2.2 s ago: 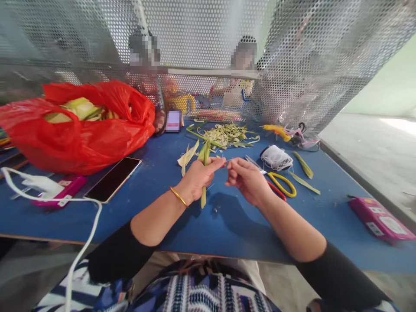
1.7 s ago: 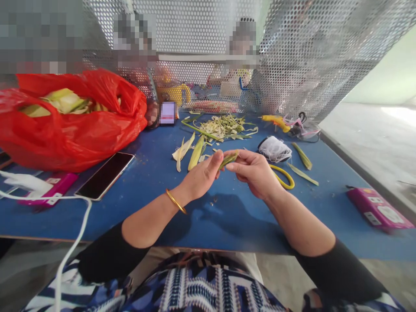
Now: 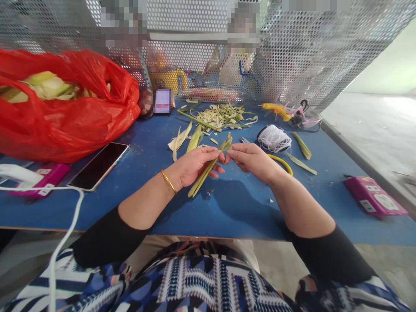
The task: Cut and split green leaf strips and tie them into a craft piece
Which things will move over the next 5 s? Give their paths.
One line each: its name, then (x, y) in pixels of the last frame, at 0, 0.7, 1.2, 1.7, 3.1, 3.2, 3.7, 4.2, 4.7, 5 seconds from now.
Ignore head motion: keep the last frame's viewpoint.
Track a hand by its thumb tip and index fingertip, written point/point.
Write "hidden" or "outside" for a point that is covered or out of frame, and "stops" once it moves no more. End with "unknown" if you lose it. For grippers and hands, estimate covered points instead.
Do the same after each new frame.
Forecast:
green leaf strip bundle: (209, 167) (220, 162) (218, 146) (215, 147) (223, 162) (225, 163) (220, 145) (222, 169) (222, 146) (218, 149)
left hand: (224, 152)/(222, 159) (223, 164)/(225, 171) (218, 148)/(221, 155) (214, 151)/(216, 155) (219, 163)/(219, 170) (221, 164)/(220, 171) (215, 146)/(219, 153) (217, 170)/(218, 177) (217, 147)/(220, 156) (211, 150)/(216, 158)
right hand: (223, 152)/(227, 162) (227, 152)/(229, 158) (222, 151)/(228, 158) (221, 160)/(221, 170) (225, 145)/(232, 154) (226, 144)/(234, 153) (225, 145)/(232, 149) (219, 158)/(227, 166) (226, 143)/(231, 150) (222, 147)/(224, 157)

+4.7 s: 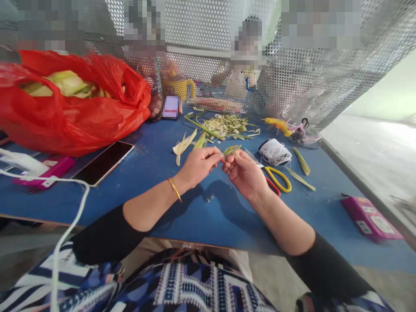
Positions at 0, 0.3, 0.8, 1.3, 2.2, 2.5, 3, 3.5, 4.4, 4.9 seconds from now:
green leaf strip bundle: (225, 154) (221, 157) (220, 173) (208, 175) (206, 170) (208, 172) (208, 174) (207, 182) (211, 174) (210, 177)
left hand: (221, 155)/(223, 164) (214, 158)/(218, 166) (230, 174)/(226, 182) (221, 162)/(222, 165) (218, 155)/(222, 157) (220, 158)/(223, 162) (219, 158)/(223, 161) (222, 164)/(223, 171) (219, 161)/(224, 163) (220, 168)/(226, 158)
right hand: (230, 152)/(234, 159) (225, 156)/(227, 165) (229, 157)/(233, 163) (227, 154)/(229, 162) (220, 156)/(223, 159) (217, 159)/(222, 163) (221, 162)/(225, 164) (220, 160)/(227, 166) (222, 163)/(225, 170) (221, 164)/(223, 170)

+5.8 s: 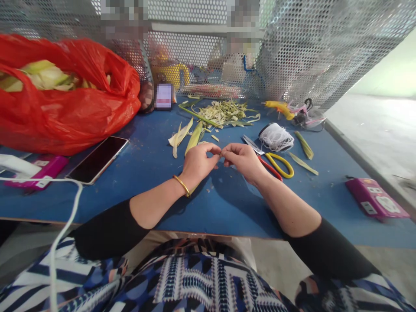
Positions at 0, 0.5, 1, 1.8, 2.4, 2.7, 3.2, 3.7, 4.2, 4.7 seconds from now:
green leaf strip bundle: (207, 173) (205, 177) (206, 181) (226, 187) (228, 189) (229, 188) (230, 190) (226, 189) stops
left hand: (218, 156)/(221, 154) (216, 154)/(218, 155) (220, 155)/(221, 158) (220, 155)/(219, 157) (219, 160)/(216, 157) (219, 161)/(218, 160) (226, 165)/(219, 163) (221, 159)/(216, 157) stops
right hand: (221, 154)/(222, 157) (222, 153)/(218, 142) (219, 149)/(225, 152) (216, 161)/(218, 158) (223, 160)/(221, 164) (220, 159)/(221, 162) (216, 155)/(220, 159) stops

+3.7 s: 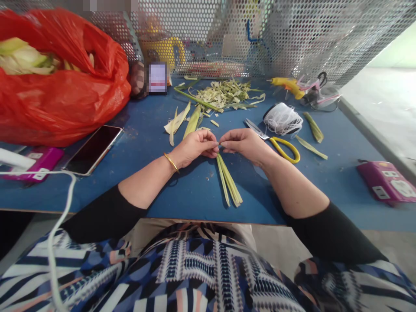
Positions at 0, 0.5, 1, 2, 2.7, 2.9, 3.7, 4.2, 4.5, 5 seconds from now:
green leaf strip bundle: (226, 177) (224, 179) (226, 177) (225, 174) (227, 176) (228, 175) (232, 168) (235, 164) (231, 162) (215, 164)
left hand: (220, 145)/(215, 143) (223, 145)/(215, 144) (221, 144)/(214, 143) (218, 138)/(218, 143) (214, 120)/(220, 138) (218, 135)/(217, 140) (215, 147)/(217, 148) (218, 144)/(214, 144) (220, 140)/(214, 141) (219, 139)/(212, 140)
right hand: (219, 147)/(220, 144) (216, 148)/(219, 147) (214, 147)/(217, 145) (215, 141)/(217, 139) (210, 150)/(214, 151) (212, 142)/(217, 146) (216, 139)/(219, 142) (222, 147)/(218, 145) (215, 149)/(214, 148) (217, 148)/(221, 148)

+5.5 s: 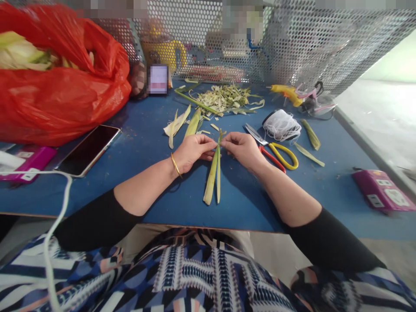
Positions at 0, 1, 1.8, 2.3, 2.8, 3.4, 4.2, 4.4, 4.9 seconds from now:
green leaf strip bundle: (215, 168) (206, 176) (206, 171) (203, 174) (206, 170) (209, 177) stops
left hand: (219, 145)/(214, 146) (221, 158)/(220, 159) (217, 152)/(215, 154) (212, 153)/(213, 155) (213, 144)/(212, 146) (214, 149)/(211, 142) (215, 149)/(214, 148) (214, 148)/(212, 146) (214, 149)/(214, 149)
right hand: (220, 144)/(223, 148) (228, 140)/(234, 143) (221, 149)/(223, 151) (220, 152)/(220, 157) (217, 148)/(220, 153) (219, 151)/(222, 155) (207, 144)/(217, 150) (211, 143)/(220, 149) (204, 141)/(215, 146)

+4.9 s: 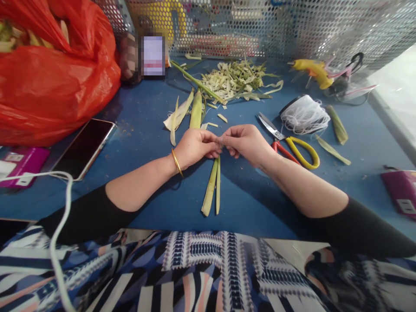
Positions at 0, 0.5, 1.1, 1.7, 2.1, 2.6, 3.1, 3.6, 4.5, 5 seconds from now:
green leaf strip bundle: (213, 180) (214, 179) (214, 179) (215, 178) (215, 176) (201, 175) (200, 175) (203, 170) (202, 170) (201, 174)
right hand: (211, 139)/(223, 145) (219, 131)/(222, 135) (223, 147)/(222, 150) (225, 147)/(223, 150) (230, 142)/(222, 132) (226, 146)/(217, 136) (223, 148)/(215, 148) (225, 143)/(223, 145) (227, 142)/(224, 146) (222, 147)/(223, 146)

